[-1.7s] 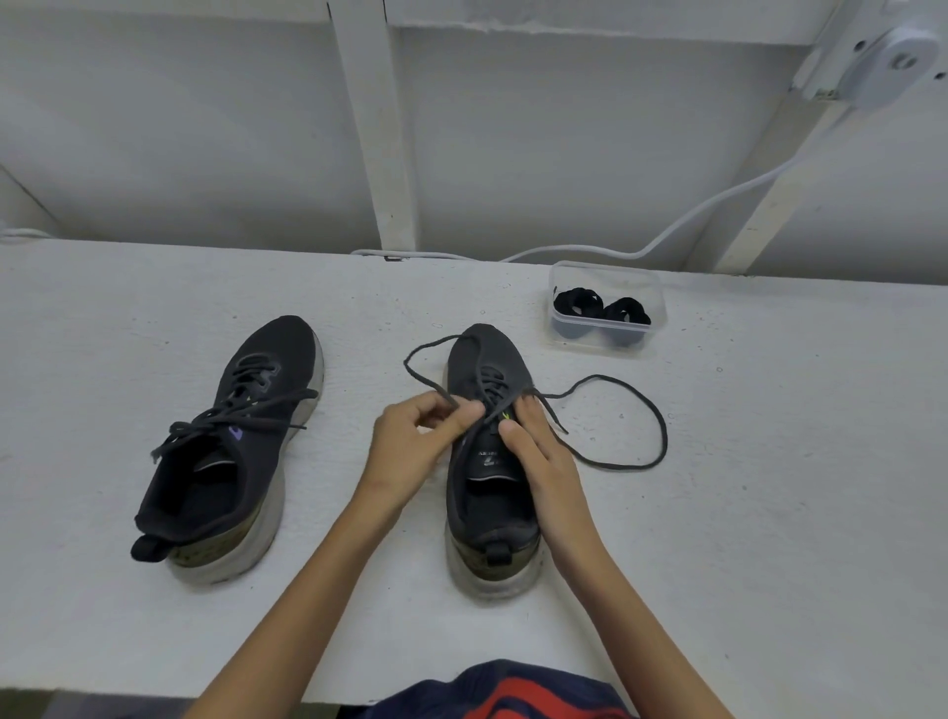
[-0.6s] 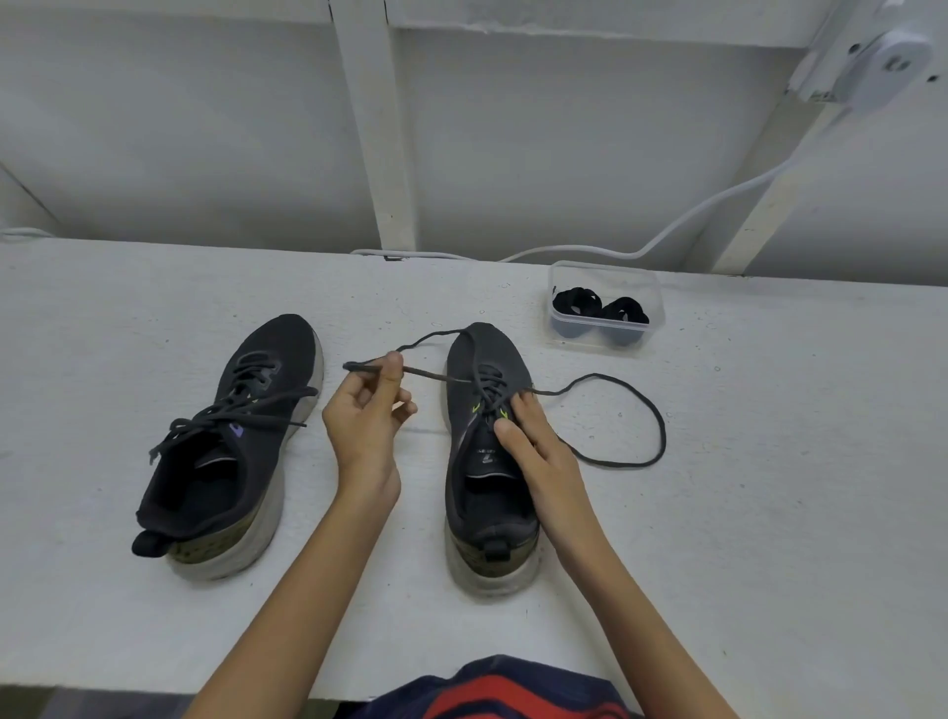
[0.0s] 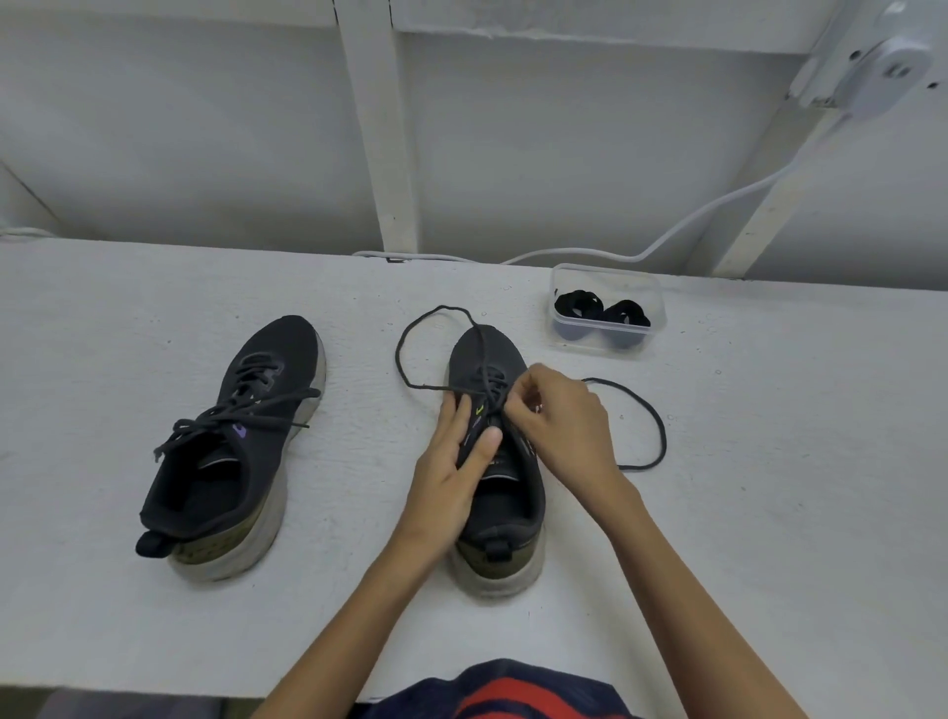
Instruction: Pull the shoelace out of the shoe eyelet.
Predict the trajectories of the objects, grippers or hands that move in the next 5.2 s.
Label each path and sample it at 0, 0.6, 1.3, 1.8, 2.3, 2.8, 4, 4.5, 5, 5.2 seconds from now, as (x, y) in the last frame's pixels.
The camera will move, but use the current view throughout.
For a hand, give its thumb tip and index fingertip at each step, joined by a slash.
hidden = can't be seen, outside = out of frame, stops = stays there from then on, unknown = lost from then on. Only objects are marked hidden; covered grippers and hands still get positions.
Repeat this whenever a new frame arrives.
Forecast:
dark grey shoelace: (496, 391) (499, 384) (503, 384) (519, 380) (529, 388) (536, 390) (568, 395) (556, 393) stops
left hand: (501, 427)/(474, 376) (495, 421)/(475, 384) (494, 422)/(472, 385) (495, 422)/(472, 388) (496, 420)/(471, 386) (496, 421)/(475, 386) (468, 406)/(487, 403) (482, 372)/(476, 375) (474, 382)/(474, 390) (478, 372)/(471, 392)
right hand: (510, 393)/(514, 402) (518, 383)/(518, 392) (524, 392)/(526, 394) (561, 353)/(560, 359) (586, 358)/(580, 372) (602, 358)/(595, 380) (521, 411)/(523, 404) (502, 412)/(521, 386) stops

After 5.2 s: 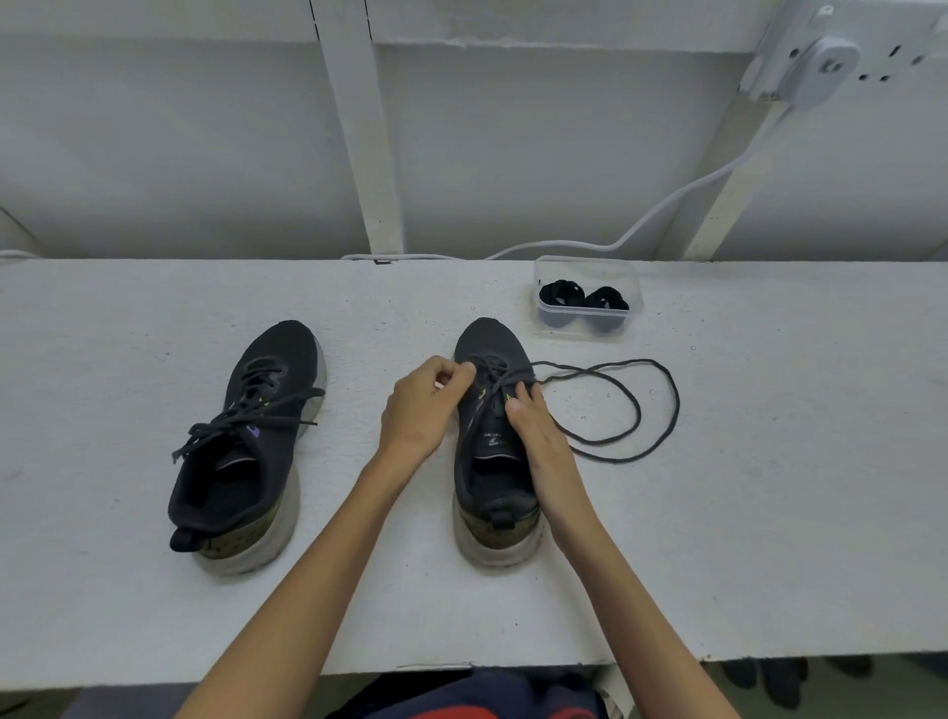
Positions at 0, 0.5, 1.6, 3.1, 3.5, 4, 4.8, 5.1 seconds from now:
dark grey shoelace: (542, 379) (532, 376) (523, 376) (514, 382) (511, 383) (508, 377) stops
left hand: (473, 361)/(468, 380) (480, 377)/(471, 395) (450, 350)/(446, 365) (473, 361)/(465, 375) (487, 379)/(475, 391) (470, 374)/(469, 371) (520, 415)/(482, 368) (522, 415)/(482, 369)
right hand: (503, 398)/(517, 374) (504, 396)/(514, 372) (503, 398)/(514, 375) (502, 399)/(514, 373) (500, 397)/(510, 372) (514, 389)/(507, 375) (509, 375)/(512, 377) (520, 360)/(523, 369)

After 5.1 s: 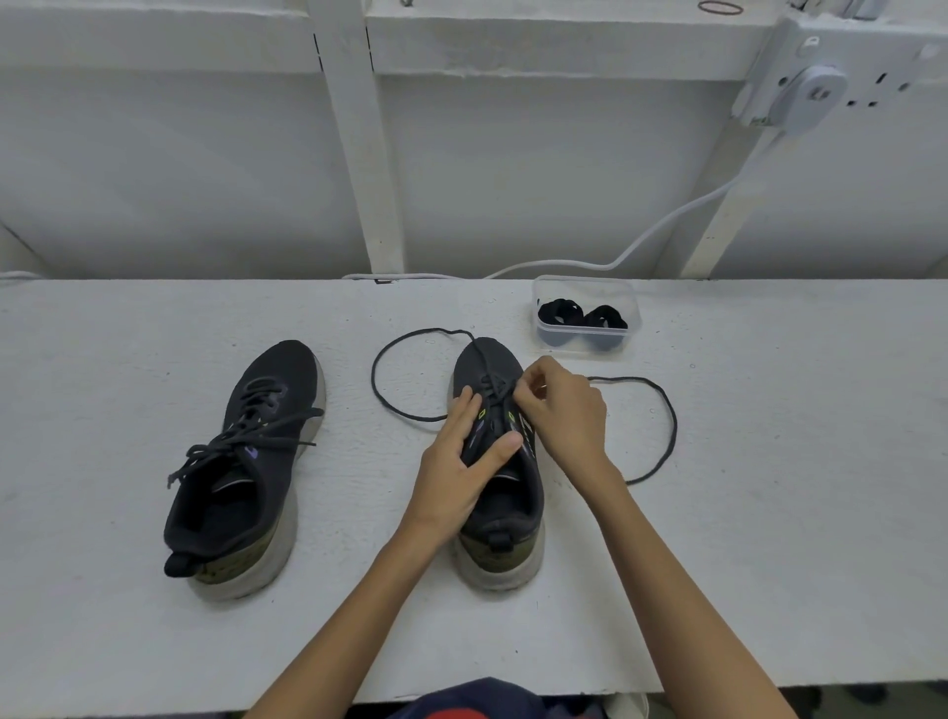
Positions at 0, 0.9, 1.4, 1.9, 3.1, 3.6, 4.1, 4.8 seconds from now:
dark grey shoelace: (505, 394) (504, 380) (516, 379) (530, 379) (533, 375) (551, 369) (551, 367) (571, 381)
right hand: (519, 380)/(522, 388) (509, 402)/(515, 406) (523, 385)/(529, 394) (551, 353)/(552, 364) (541, 358)/(546, 376) (503, 393)/(520, 406) (534, 363)/(542, 377) (538, 382)/(548, 417)

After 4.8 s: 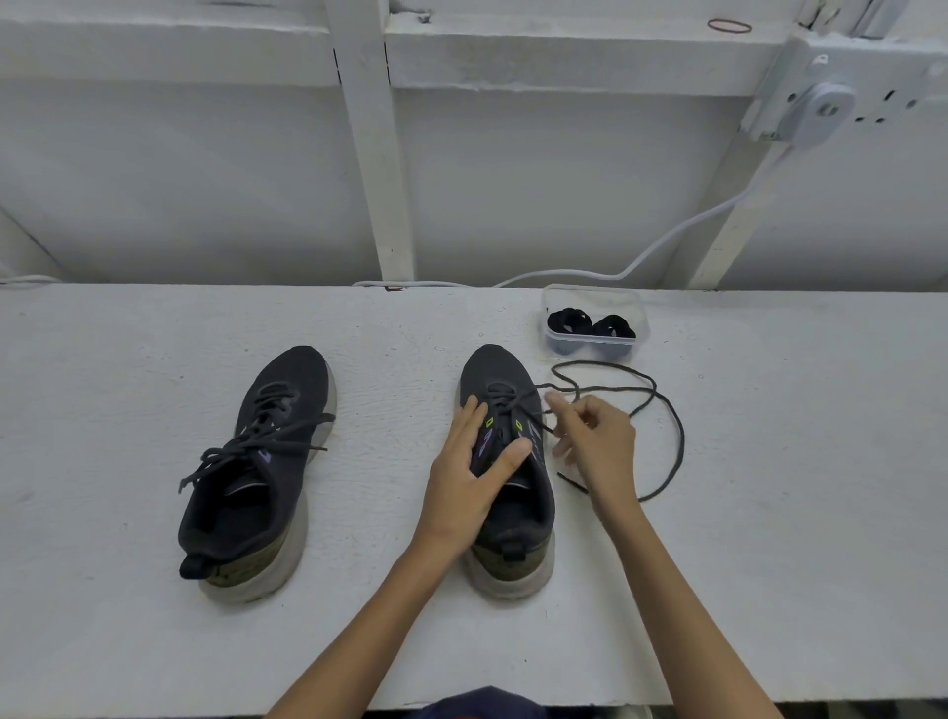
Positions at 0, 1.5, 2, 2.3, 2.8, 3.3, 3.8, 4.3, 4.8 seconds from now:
dark grey shoelace: (581, 390) (573, 397) (572, 397) (571, 399) (567, 400) (552, 403) (523, 400) stops
left hand: (525, 440)/(490, 395) (482, 378)/(479, 391) (487, 389)/(483, 399) (495, 389)/(483, 402) (489, 393)/(479, 405) (471, 376)/(463, 386) (425, 339)/(425, 353) (425, 349)/(429, 358) (458, 367)/(453, 381)
right hand: (548, 391)/(557, 425) (508, 430)/(526, 391) (508, 429)/(526, 391) (510, 431)/(523, 390) (509, 431)/(523, 391) (507, 430)/(523, 393) (505, 432)/(523, 395) (505, 432)/(521, 393) (506, 430)/(518, 387)

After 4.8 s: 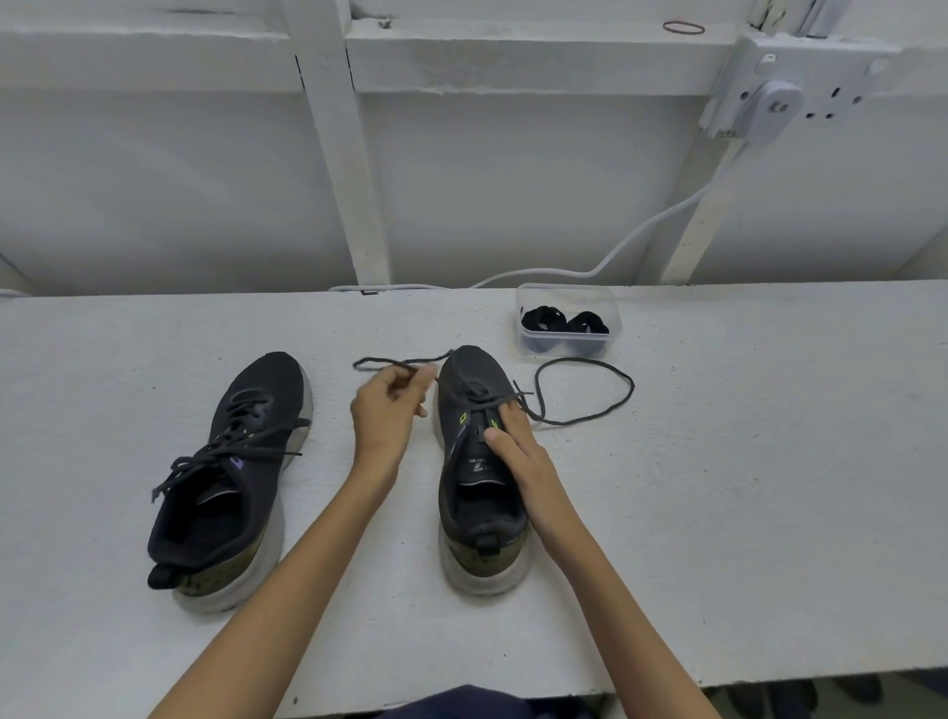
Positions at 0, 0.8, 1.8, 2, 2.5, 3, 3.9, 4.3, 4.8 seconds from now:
dark grey shoelace: (490, 396) (484, 394) (478, 384) (481, 386) (481, 387) (489, 382) (506, 374) (510, 374) (521, 382)
left hand: (432, 367)/(428, 381) (428, 362)/(425, 377) (500, 422)/(457, 383) stops
right hand: (480, 427)/(492, 385) (482, 428)/(498, 393) (491, 382)/(496, 386) (489, 399)/(493, 400) (492, 394)/(498, 394) (500, 384)/(508, 388) (527, 344)/(531, 351) (523, 346)/(529, 350) (511, 363)/(520, 371)

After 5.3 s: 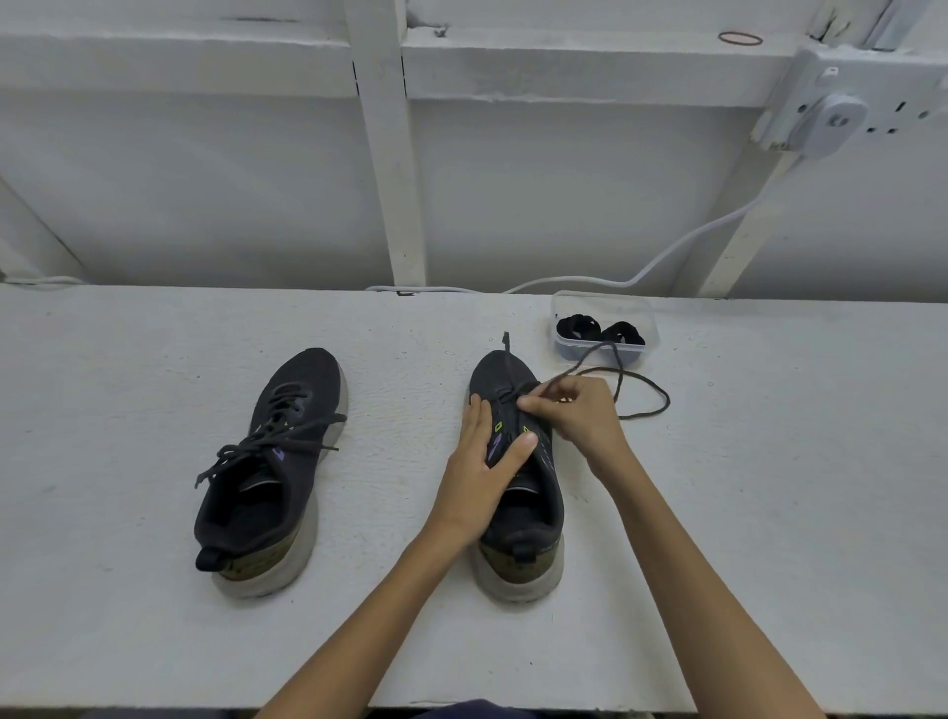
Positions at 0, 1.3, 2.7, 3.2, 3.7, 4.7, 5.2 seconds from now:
dark grey shoelace: (570, 372) (582, 374) (574, 404) (567, 403) (564, 404) (543, 400) (537, 400)
left hand: (534, 432)/(488, 392) (532, 432)/(487, 393) (490, 371)/(473, 384) (492, 364)/(475, 377) (481, 349)/(468, 364) (454, 320)/(451, 333) (449, 333)/(445, 346)
right hand: (519, 401)/(527, 402) (525, 394)/(538, 407) (499, 427)/(528, 380) (495, 426)/(510, 381) (497, 428)/(517, 384) (499, 429)/(499, 398) (498, 427)/(510, 382)

